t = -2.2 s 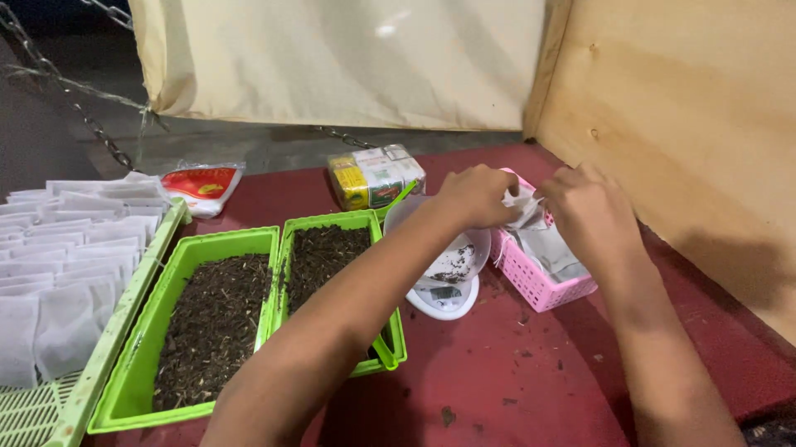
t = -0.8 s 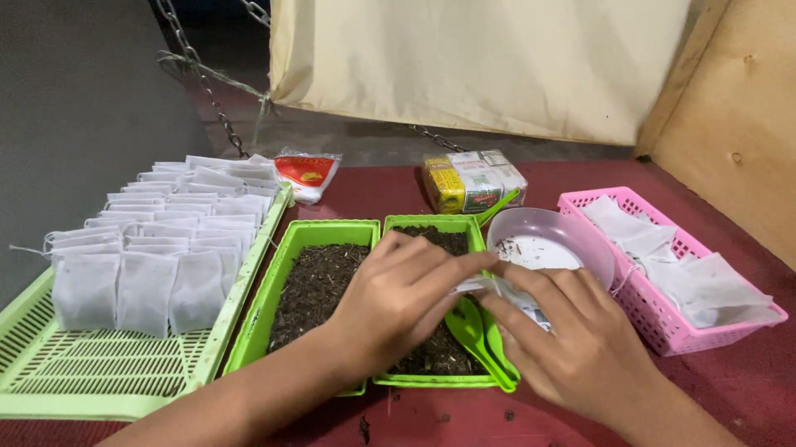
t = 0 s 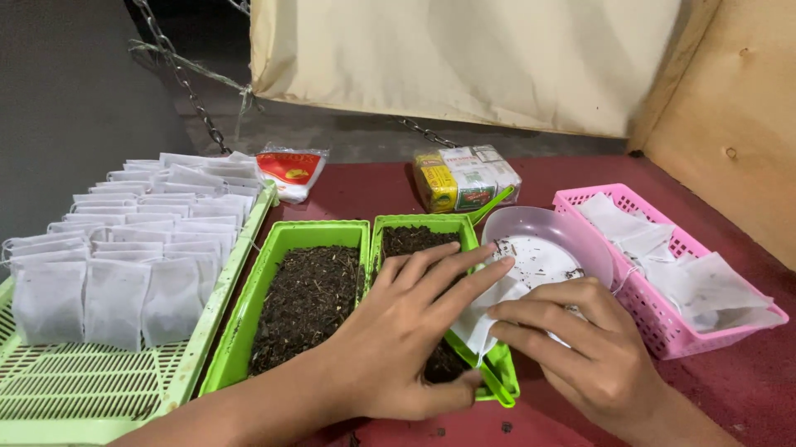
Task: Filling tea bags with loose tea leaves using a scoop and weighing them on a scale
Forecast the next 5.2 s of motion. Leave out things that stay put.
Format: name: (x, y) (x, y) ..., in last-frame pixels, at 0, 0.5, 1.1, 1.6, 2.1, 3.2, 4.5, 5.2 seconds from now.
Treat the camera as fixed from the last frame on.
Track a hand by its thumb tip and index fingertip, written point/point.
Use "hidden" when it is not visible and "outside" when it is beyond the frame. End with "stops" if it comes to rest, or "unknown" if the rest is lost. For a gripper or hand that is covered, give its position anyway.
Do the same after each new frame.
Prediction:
white drawstring tea bag: (484, 318) (462, 341) (458, 349) (470, 324) (466, 311) (460, 312) (467, 301) (455, 283)
left hand: (478, 384)/(508, 266) (459, 365)/(506, 280) (444, 355)/(509, 286) (471, 357)/(497, 266) (463, 326)/(481, 263) (453, 343)/(465, 263) (452, 331)/(455, 272) (440, 317)/(445, 241)
right hand: (524, 345)/(494, 324) (511, 359)/(475, 339) (497, 364)/(474, 341) (500, 330)/(482, 318) (494, 320)/(496, 316) (518, 324)/(502, 310) (488, 356)/(518, 302) (509, 359)/(496, 333)

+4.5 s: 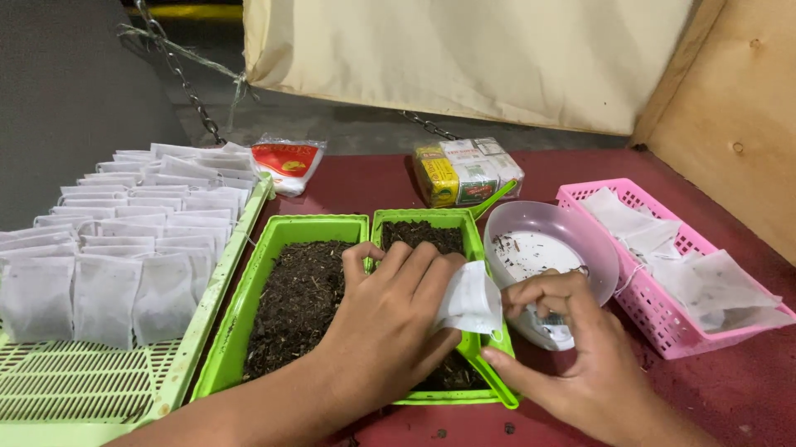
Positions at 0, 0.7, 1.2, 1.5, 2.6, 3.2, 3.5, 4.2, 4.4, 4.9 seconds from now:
white drawstring tea bag: (470, 299) (458, 281) (459, 280) (458, 280) (452, 274) (446, 276) stops
green plastic scoop: (480, 360) (480, 360) (508, 325) (502, 295) (474, 320) (489, 295) (509, 270) stops
left hand: (454, 329)/(458, 269) (442, 315)/(447, 237) (448, 314)/(453, 225) (454, 308)/(453, 227) (433, 310)/(440, 210) (451, 305)/(438, 210) (450, 310)/(441, 217) (445, 323)/(431, 228) (439, 318)/(434, 225) (438, 319)/(434, 226)
right hand: (491, 355)/(522, 299) (513, 359)/(499, 332) (515, 326)/(513, 322) (520, 308)/(518, 300) (520, 313)/(498, 311) (541, 281)/(518, 275) (571, 254)/(554, 249) (569, 253)/(552, 250) (570, 255)/(551, 253) (562, 262)/(545, 256)

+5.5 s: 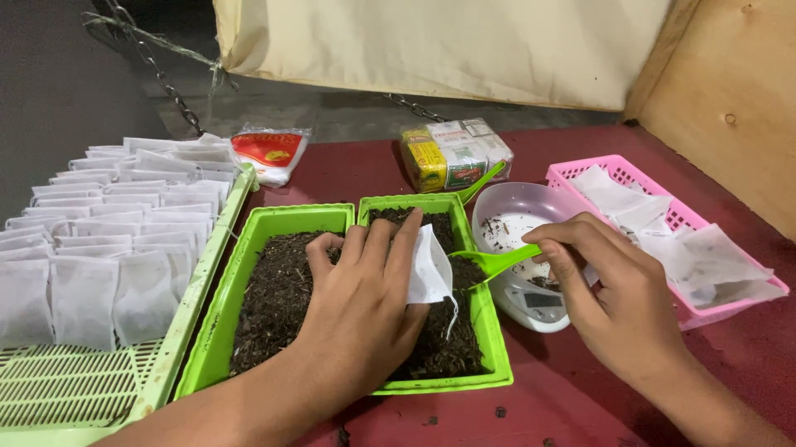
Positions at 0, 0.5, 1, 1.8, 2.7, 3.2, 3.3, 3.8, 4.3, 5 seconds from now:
white drawstring tea bag: (428, 268) (427, 269) (426, 269) (430, 274) (441, 287) stops
green plastic scoop: (490, 263) (492, 263) (492, 265) (504, 256) (477, 277) (484, 283) stops
left hand: (420, 304)/(415, 213) (418, 306)/(414, 214) (415, 305)/(414, 214) (425, 311)/(422, 219) (437, 319)/(442, 247) (438, 319)/(438, 266) (439, 319)/(437, 265) (438, 313)/(437, 268) (439, 314)/(437, 270) (440, 313)/(443, 269)
right hand: (546, 246)/(528, 242) (557, 239)/(538, 237) (554, 243)/(536, 240) (595, 230)/(571, 229) (532, 285)/(512, 265) (518, 300)/(521, 274) (515, 302)/(522, 276) (510, 304)/(525, 287) (509, 308)/(528, 297) (513, 309)/(540, 305)

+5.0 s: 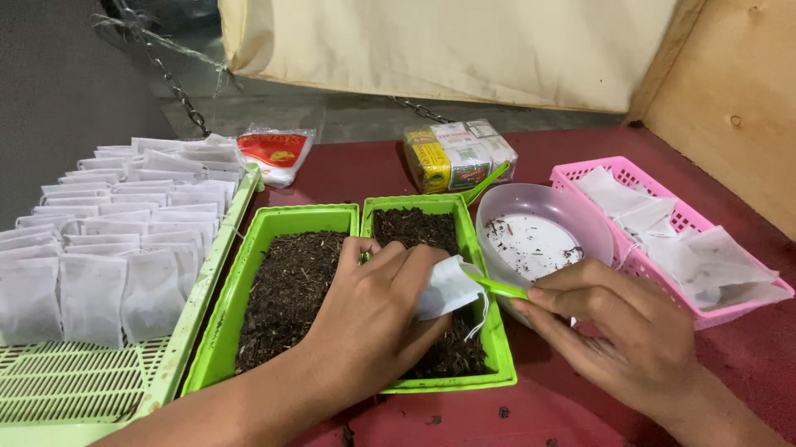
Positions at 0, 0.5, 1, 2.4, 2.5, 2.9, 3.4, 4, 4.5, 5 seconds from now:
white drawstring tea bag: (445, 288) (444, 281) (440, 274) (431, 267) (430, 266) (433, 263) (438, 290) (450, 290) (449, 266) (462, 257)
green plastic scoop: (489, 284) (488, 287) (483, 273) (488, 263) (489, 259) (526, 228) (506, 240) (500, 300) (478, 318) (478, 318)
left hand: (445, 313)/(448, 270) (452, 299)/(448, 265) (440, 290)/(448, 269) (431, 284)/(441, 265) (431, 284)/(443, 263) (431, 286)/(442, 251) (452, 328)/(453, 243) (429, 316)/(458, 248) (430, 292)/(421, 279) (463, 310)/(446, 248)
right hand: (518, 309)/(546, 305) (513, 314)/(546, 310) (530, 301)/(566, 309) (533, 307)/(583, 332) (535, 308)/(588, 335) (550, 290)/(603, 327) (532, 293)/(588, 323) (497, 308)/(523, 307) (499, 329)/(468, 297) (500, 314)/(497, 289)

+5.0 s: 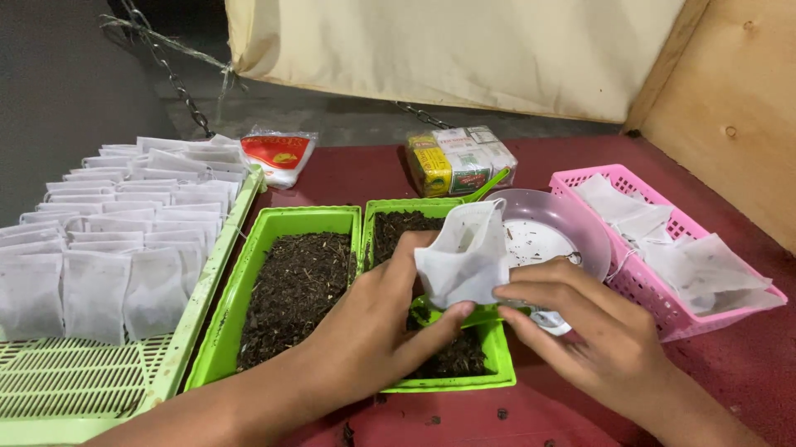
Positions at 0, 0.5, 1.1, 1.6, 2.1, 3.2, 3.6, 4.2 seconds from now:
left hand: (467, 312)/(449, 250) (467, 313)/(446, 266) (468, 309)/(456, 286) (470, 312)/(459, 294) (472, 311)/(465, 290) (469, 299)/(443, 298) (467, 297)/(445, 295) (467, 298)/(454, 293)
right hand: (502, 316)/(500, 291) (515, 300)/(515, 283) (518, 307)/(506, 302) (517, 312)/(509, 297) (519, 313)/(510, 301) (529, 309)/(521, 297) (534, 307)/(522, 295) (535, 303)/(517, 294)

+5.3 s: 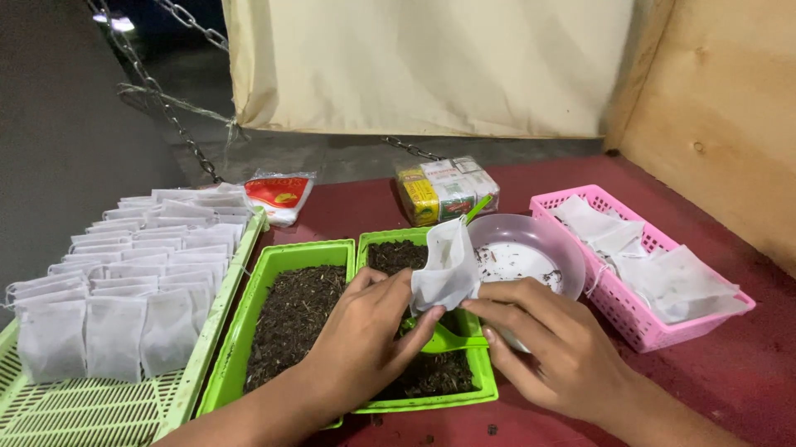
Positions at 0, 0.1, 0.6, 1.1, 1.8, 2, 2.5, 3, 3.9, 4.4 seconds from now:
white drawstring tea bag: (445, 269) (445, 270) (439, 279) (452, 307) (452, 316) (443, 342) (447, 355) (472, 352) (451, 329) (459, 328)
left hand: (439, 313)/(420, 306) (438, 313)/(428, 292) (443, 324)/(430, 320) (444, 332)/(435, 323) (458, 355)/(434, 333) (459, 359)/(455, 327) (439, 361)/(467, 340) (448, 346)/(446, 344) (453, 340)/(441, 346) (457, 346)/(448, 338)
right hand: (489, 329)/(467, 305) (491, 326)/(469, 300) (490, 320)/(476, 303) (497, 320)/(502, 281) (480, 329)/(487, 331) (482, 330)/(482, 328) (476, 350)/(469, 322) (482, 345)/(466, 308) (477, 344)/(485, 299) (495, 336)/(486, 304)

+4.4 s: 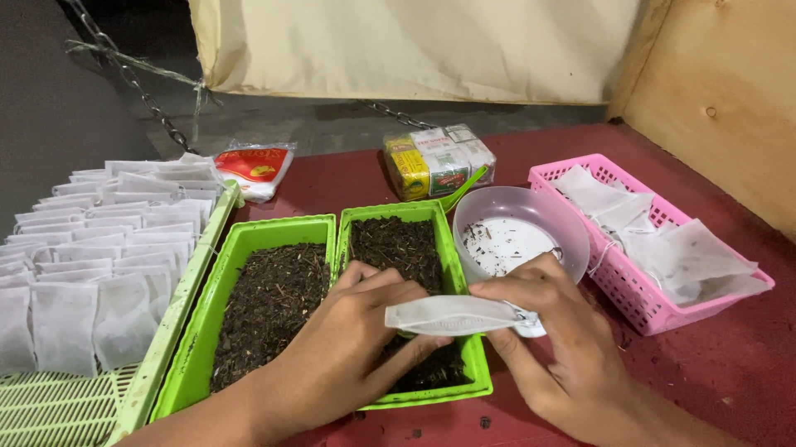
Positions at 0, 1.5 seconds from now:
white drawstring tea bag: (450, 317) (420, 303)
left hand: (448, 338)/(438, 328) (421, 322)/(397, 323)
right hand: (491, 324)/(481, 289) (476, 326)/(483, 321)

